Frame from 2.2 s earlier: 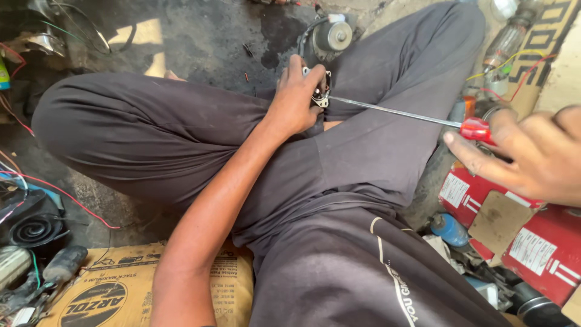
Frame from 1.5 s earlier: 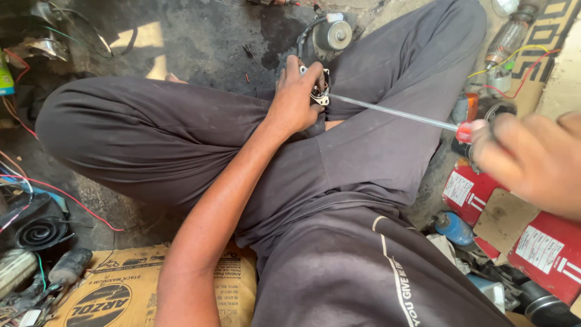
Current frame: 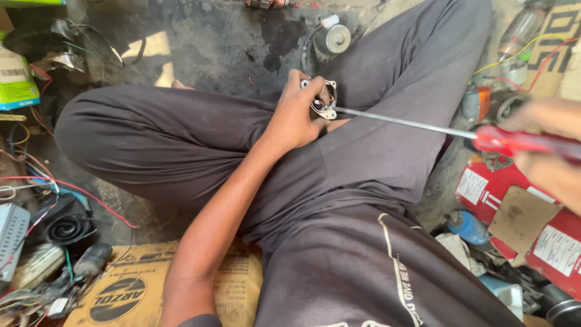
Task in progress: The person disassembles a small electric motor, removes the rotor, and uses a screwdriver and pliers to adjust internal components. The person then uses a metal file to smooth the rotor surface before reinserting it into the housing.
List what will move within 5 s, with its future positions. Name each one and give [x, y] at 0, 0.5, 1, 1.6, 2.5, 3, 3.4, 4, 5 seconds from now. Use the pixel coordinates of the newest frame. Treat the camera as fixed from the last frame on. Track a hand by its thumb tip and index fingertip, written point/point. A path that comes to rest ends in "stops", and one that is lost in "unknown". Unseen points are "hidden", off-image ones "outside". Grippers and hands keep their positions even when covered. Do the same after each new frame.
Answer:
long red-handled screwdriver: [458, 133] [431, 149] [440, 155] [424, 140] [420, 153] [420, 146] [436, 132] [425, 132] hidden
left hand: [330, 119]/[323, 98] [336, 126]/[324, 104] [339, 122]/[324, 101] [322, 111]/[324, 92] [320, 106]/[318, 91] [318, 102]/[319, 92] [319, 108]/[319, 94] [316, 109]/[318, 95] [326, 113]/[322, 107]
right hand: [507, 142]/[493, 131] [494, 186]/[453, 176] [470, 171]/[461, 148] [490, 142]/[441, 132] [470, 157]/[448, 134] [471, 154]/[456, 133] [479, 162]/[466, 140] [460, 150]/[457, 135] unknown

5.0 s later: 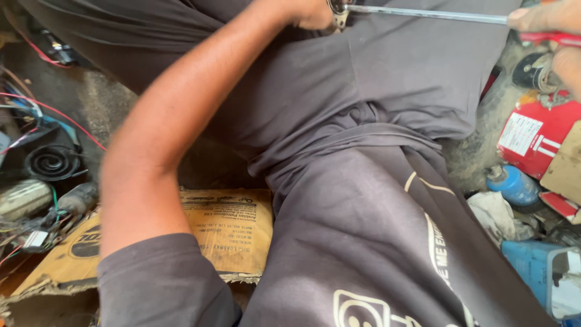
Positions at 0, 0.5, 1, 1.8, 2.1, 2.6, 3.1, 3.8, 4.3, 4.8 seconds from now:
silver motor housing with cable: [339, 11] outside outside outside outside [358, 3] outside outside outside outside
left hand: [352, 26]/[347, 21] outside outside outside outside outside [366, 33]/outside [367, 33]/outside [360, 18]/outside [360, 28]/outside

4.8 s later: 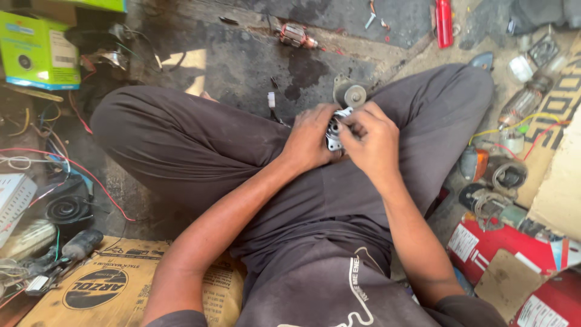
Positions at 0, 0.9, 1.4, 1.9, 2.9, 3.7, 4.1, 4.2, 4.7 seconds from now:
silver motor housing with cable: [338, 130] [330, 136] [307, 154] [276, 204] hidden [291, 140] [349, 135] [365, 138] [367, 145]
pink-handled needle-nose pliers: hidden hidden hidden hidden hidden hidden hidden [295, 190] [346, 163]
left hand: [344, 152]/[342, 105] [335, 167]/[324, 107] [307, 182]/[298, 113] [306, 219]/[276, 176] unknown
right hand: [345, 127]/[347, 121] [407, 113]/[398, 120] [315, 225]/[310, 195] [425, 153]/[429, 139] unknown

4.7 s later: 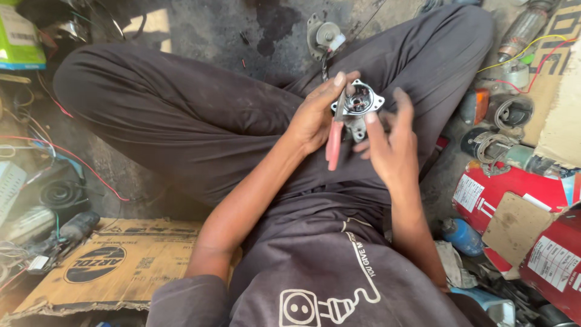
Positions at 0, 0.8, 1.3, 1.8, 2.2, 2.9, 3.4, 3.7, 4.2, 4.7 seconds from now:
silver motor housing with cable: [359, 104] [367, 105] [351, 121] [346, 117] [344, 114] [345, 115] [337, 115] [346, 111] [351, 102] [346, 106]
pink-handled needle-nose pliers: [338, 127] [434, 136] [432, 127] [410, 117] [402, 110] [389, 100] [393, 96] [398, 108] [400, 100] [398, 96]
left hand: [326, 78]/[345, 77] [381, 135]/[366, 69] [361, 129]/[375, 97] [351, 138]/[364, 98] [348, 136]/[362, 90] [348, 135]/[356, 96] [348, 145]/[339, 87] [348, 131]/[346, 85] [352, 127]/[345, 80] [345, 131]/[344, 79]
right hand: [371, 116]/[388, 95] [419, 162]/[415, 140] [435, 129]/[442, 127] [408, 121]/[425, 114] [410, 110]/[420, 105] [397, 103]/[407, 91] [408, 97]/[404, 88] [419, 112]/[410, 101] [420, 117]/[413, 100] [427, 105]/[403, 93]

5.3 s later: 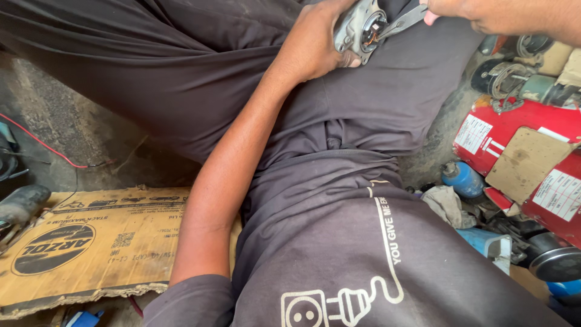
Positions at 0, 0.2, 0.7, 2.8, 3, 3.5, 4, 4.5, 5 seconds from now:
silver motor housing with cable: [361, 31] [360, 32] [362, 34] outside outside outside [291, 2] [302, 7] [307, 7]
pink-handled needle-nose pliers: [425, 14] [422, 26] [413, 35] hidden outside hidden hidden hidden hidden
long flat metal file: hidden hidden hidden hidden outside outside outside outside [448, 18]
left hand: [356, 65]/outside [356, 64]/[355, 7] [357, 63]/[350, 20] [261, 53]/outside [263, 13]/outside [287, 41]/outside [283, 42]/outside [299, 43]/outside [302, 44]/outside
right hand: [473, 21]/[426, 15] [449, 32]/[425, 26] [429, 39]/[436, 37] unknown

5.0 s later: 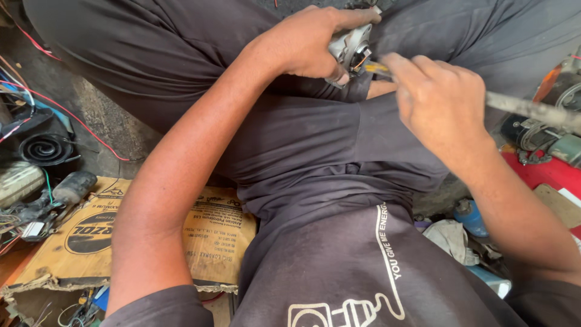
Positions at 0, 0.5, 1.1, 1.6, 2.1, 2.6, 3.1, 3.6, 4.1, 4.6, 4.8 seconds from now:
silver motor housing with cable: [351, 50] [354, 53] [360, 58] stops
long flat metal file: [486, 98] [477, 80] [482, 64] [482, 72] [481, 76] [480, 76] [478, 92] [475, 107] [474, 121] [474, 116] [470, 113]
left hand: [340, 83]/[381, 10] [339, 84]/[378, 24] [337, 89]/[391, 39] [340, 87]/[390, 44] [344, 87]/[395, 44] [343, 89]/[391, 46] [344, 88]/[389, 38] [346, 85]/[380, 41] [343, 84]/[376, 47] [345, 87]/[380, 44] [345, 85]/[367, 47]
right hand: [402, 82]/[390, 64] [398, 83]/[377, 62] [400, 82]/[382, 68] [399, 87]/[380, 70] [400, 89]/[382, 72] [397, 89]/[383, 74] [394, 89]/[380, 74] [389, 95]/[380, 78] stops

